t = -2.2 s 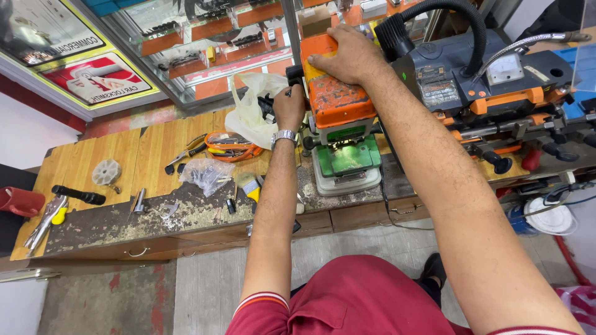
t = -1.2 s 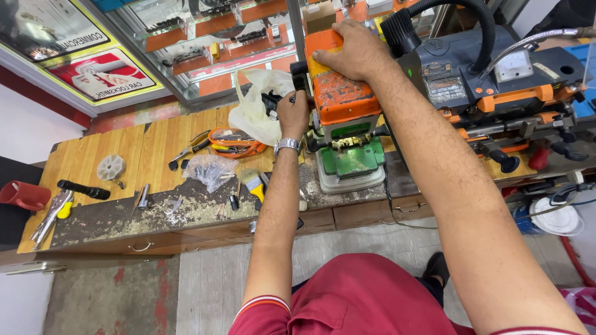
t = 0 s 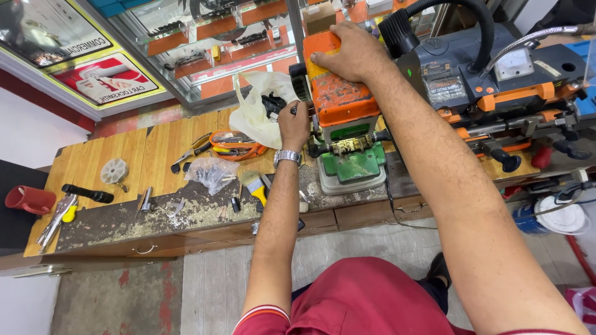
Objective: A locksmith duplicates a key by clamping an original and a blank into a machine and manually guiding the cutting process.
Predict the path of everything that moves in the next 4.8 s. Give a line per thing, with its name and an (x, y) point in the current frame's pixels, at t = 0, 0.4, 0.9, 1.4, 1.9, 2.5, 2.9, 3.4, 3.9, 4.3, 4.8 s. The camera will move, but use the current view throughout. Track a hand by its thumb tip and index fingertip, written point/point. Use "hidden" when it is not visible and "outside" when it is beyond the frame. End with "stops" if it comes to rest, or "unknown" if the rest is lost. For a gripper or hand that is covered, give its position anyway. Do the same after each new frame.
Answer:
black key machine lever handle: (294, 110) (293, 107) (292, 103) (291, 98) (290, 95) (291, 92) (292, 92) (290, 98) (291, 104) (293, 106) (294, 110)
left hand: (304, 105)/(308, 119) (302, 102)/(301, 116) (300, 98)/(304, 113) (299, 96)/(302, 111) (299, 92)/(306, 107) (299, 90)/(305, 104) (300, 89)/(306, 104) (299, 94)/(300, 110) (302, 99)/(303, 114) (303, 102)/(307, 114) (304, 105)/(309, 117)

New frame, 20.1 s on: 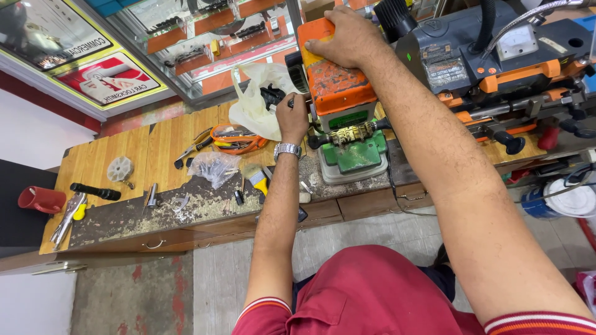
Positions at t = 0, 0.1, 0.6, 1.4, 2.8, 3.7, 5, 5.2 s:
black key machine lever handle: (291, 102) (291, 103) (292, 104) (291, 100) (290, 99) (288, 88) (286, 82) (287, 82)
left hand: (300, 97)/(309, 108) (300, 97)/(306, 110) (300, 99)/(306, 111) (298, 95)/(304, 108) (298, 94)/(307, 105) (296, 86)/(300, 100) (295, 79)/(301, 95) (295, 80)/(300, 95)

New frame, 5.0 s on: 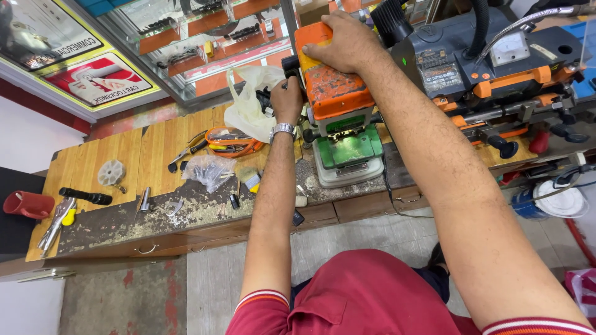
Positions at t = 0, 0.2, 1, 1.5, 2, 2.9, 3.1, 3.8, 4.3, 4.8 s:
black key machine lever handle: (285, 85) (286, 84) (284, 84) (285, 87) (285, 92) (286, 98) (286, 97) (283, 87) stops

